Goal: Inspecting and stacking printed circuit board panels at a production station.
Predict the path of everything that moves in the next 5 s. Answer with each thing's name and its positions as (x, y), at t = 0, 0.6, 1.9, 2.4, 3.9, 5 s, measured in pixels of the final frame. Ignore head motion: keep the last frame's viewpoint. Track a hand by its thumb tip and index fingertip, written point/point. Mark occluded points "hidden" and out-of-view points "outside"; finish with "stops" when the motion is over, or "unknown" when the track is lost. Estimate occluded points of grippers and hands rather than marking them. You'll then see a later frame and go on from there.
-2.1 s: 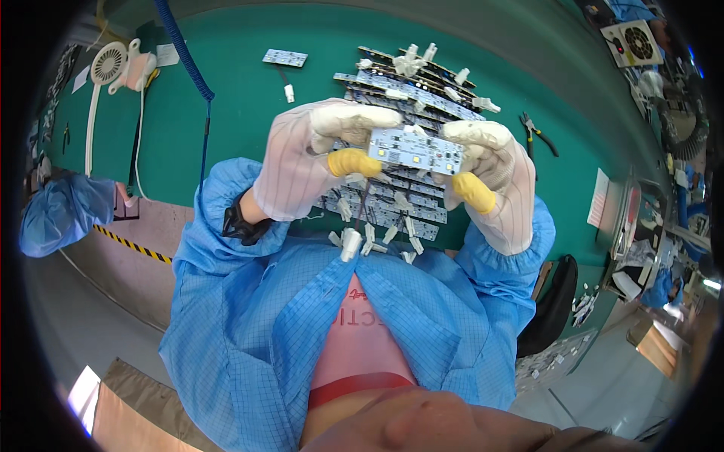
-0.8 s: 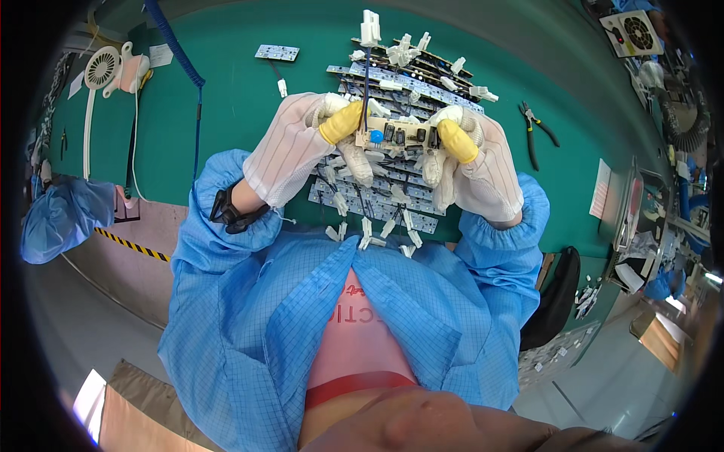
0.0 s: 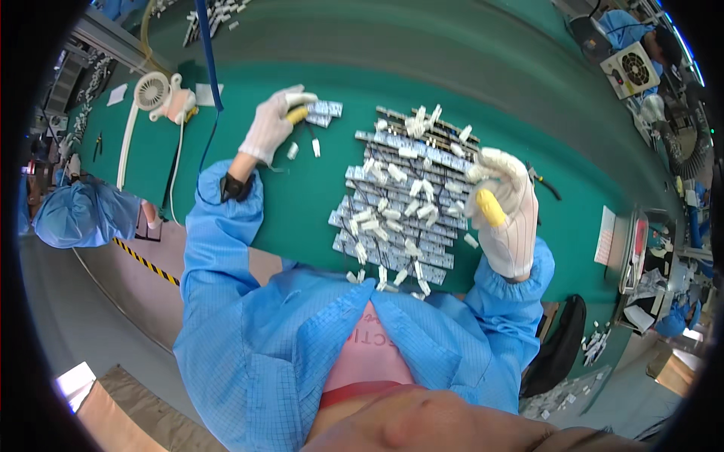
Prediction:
short LED circuit board: (322, 108) outside hidden hidden hidden hidden
short LED circuit board: (315, 119) (329, 4) hidden hidden hidden hidden
medium two-section LED circuit panel: hidden hidden (418, 194) (417, 191) (406, 187) (404, 178)
left hand: (301, 108)/(307, 97) (339, 2)/outside (382, 217)/(387, 171) (376, 214)/(381, 165) (354, 197)/(358, 145) (364, 195)/(360, 149)
right hand: (480, 195)/(485, 153) (503, 179)/(502, 156) (479, 191)/(472, 179) (490, 205)/(480, 177) (474, 212)/(468, 175) (478, 202)/(467, 160)

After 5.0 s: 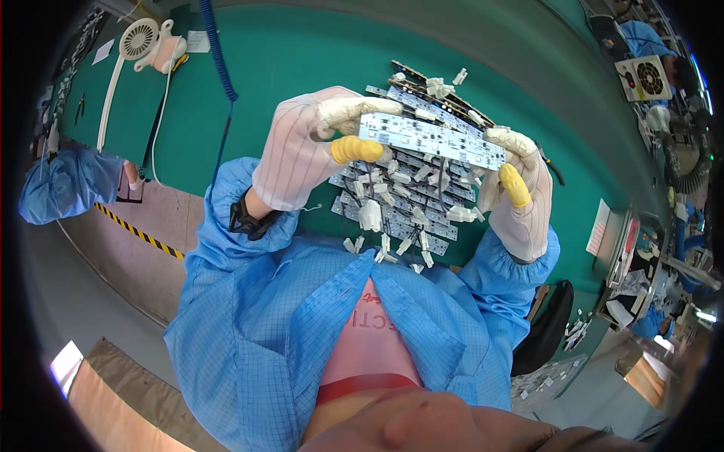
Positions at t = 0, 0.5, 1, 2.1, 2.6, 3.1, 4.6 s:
medium two-section LED circuit panel: (433, 140) (418, 142) (430, 136) (430, 136) (288, 73) stops
left hand: (386, 154)/(380, 104) (356, 118)/(350, 89) (383, 143)/(390, 89) (348, 126)/(365, 99) (243, 76)/(264, 51) (337, 102)/(356, 86) (375, 167)/(383, 111)
right hand: (510, 177)/(492, 130) (492, 201)/(483, 147) (513, 178)/(492, 127) (524, 163)/(476, 149) (516, 116)/(517, 102) (488, 128)/(485, 106) (556, 196)/(544, 153)

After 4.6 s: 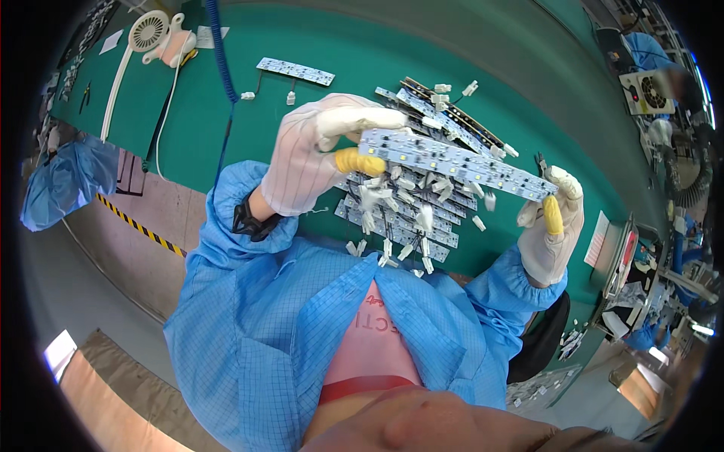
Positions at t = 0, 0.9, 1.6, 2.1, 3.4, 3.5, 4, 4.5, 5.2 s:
long three-section LED circuit panel: (455, 165) (431, 152) (434, 146) (442, 142) (434, 140) (433, 142) (431, 135) (437, 131) (431, 141)
left hand: (385, 173)/(395, 118) (337, 123)/(339, 80) (343, 118)/(345, 75) (378, 159)/(388, 98) (357, 86)/(364, 65) (359, 84)/(364, 64) (352, 101)/(355, 63) (340, 106)/(357, 89) (327, 86)/(354, 80)
right hand: (558, 209)/(549, 167) (534, 202)/(530, 166) (548, 221)/(533, 160) (542, 179)/(531, 146) (529, 214)/(520, 164) (524, 221)/(517, 167) (543, 196)/(523, 149) (545, 183)/(517, 169) (544, 195)/(512, 158)

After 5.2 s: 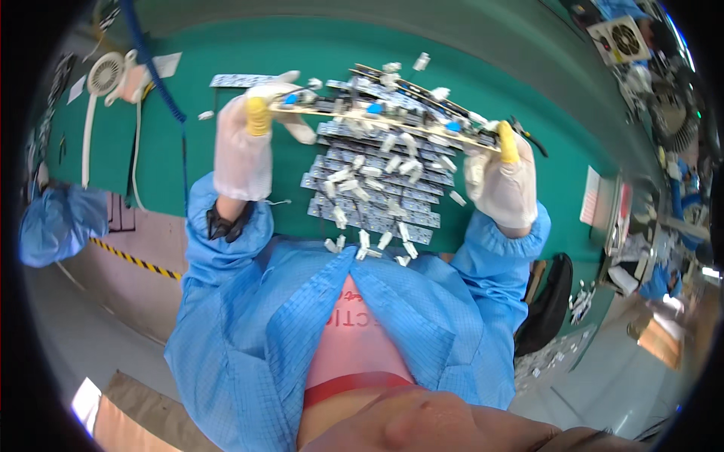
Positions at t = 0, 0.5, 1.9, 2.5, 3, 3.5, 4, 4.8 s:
long three-section LED circuit panel: (385, 122) (256, 61) (260, 66) stops
long three-section LED circuit panel: hidden hidden (405, 140) (396, 136) (389, 135) (388, 136) (389, 132) (381, 129)
left hand: (263, 92)/(296, 78) (206, 68)/(220, 43) (340, 166)/(340, 111) (321, 149)/(323, 107) (307, 146)/(310, 91) (289, 134)/(294, 86) (278, 106)/(295, 85) (287, 128)/(290, 79)
right hand: (512, 155)/(473, 123) (505, 102)/(507, 82) (516, 152)/(497, 126) (523, 166)/(497, 131) (515, 177)/(500, 128) (503, 170)/(485, 133) (503, 181)/(479, 138) (498, 171)/(485, 127)

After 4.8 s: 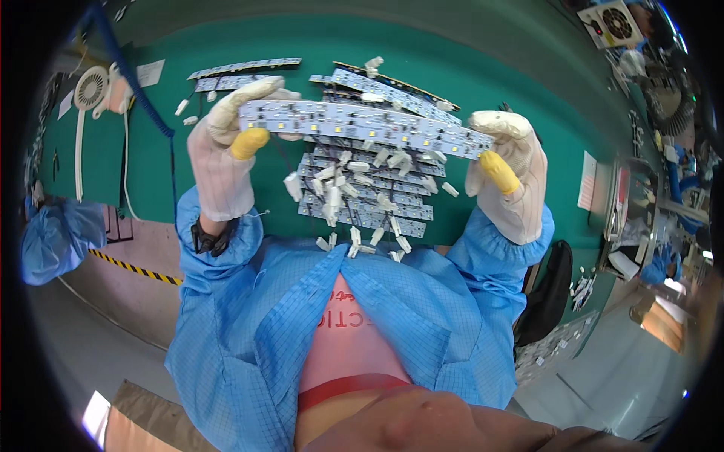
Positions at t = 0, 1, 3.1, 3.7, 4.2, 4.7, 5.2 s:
long three-section LED circuit panel: (366, 124) (373, 129) (366, 110) (224, 59) (237, 58) stops
long three-section LED circuit panel: (398, 84) (398, 84) (398, 84) (398, 84) (435, 21) (374, 137) (392, 131)
left hand: (268, 130)/(272, 78) (285, 95)/(281, 64) (255, 104)/(265, 84) (176, 69)/(185, 54) (199, 88)/(218, 53) (328, 145)/(344, 111) (308, 165)/(309, 107)
right hand: (493, 163)/(477, 117) (465, 188)/(466, 135) (474, 123)/(460, 124) (467, 105)/(468, 80) (469, 88)/(469, 75) (471, 148)/(467, 108) (507, 142)/(490, 111)

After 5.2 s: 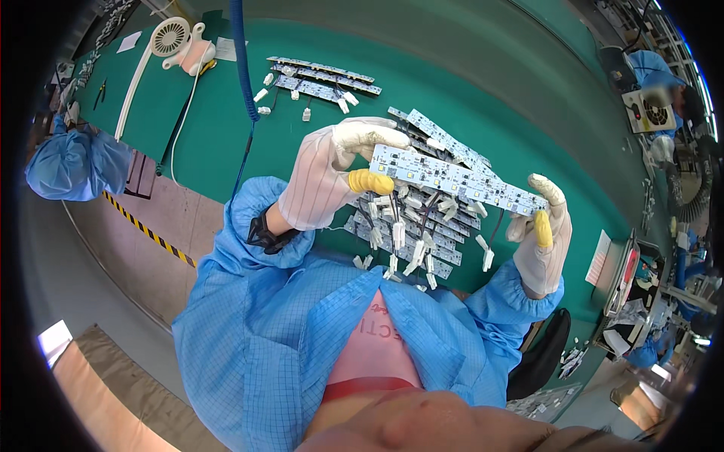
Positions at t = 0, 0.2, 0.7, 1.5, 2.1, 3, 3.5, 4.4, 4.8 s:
long three-section LED circuit panel: (458, 180) (453, 181) (445, 179) (446, 167) (440, 161) (434, 166) (429, 162) (437, 157) (372, 72)
left hand: (388, 189)/(392, 138) (382, 188)/(385, 137) (362, 154)/(364, 112) (366, 153)/(366, 104) (370, 132)/(367, 97) (347, 120)/(368, 92) (349, 164)/(371, 111) (334, 109)/(351, 106) (306, 60)/(317, 46)
right hand: (543, 209)/(532, 179) (544, 216)/(533, 181) (533, 223)/(525, 188) (536, 215)/(523, 178) (524, 210)/(516, 177) (514, 234)/(500, 186) (518, 181)/(504, 161) (528, 186)/(501, 191) (518, 187)/(514, 150)

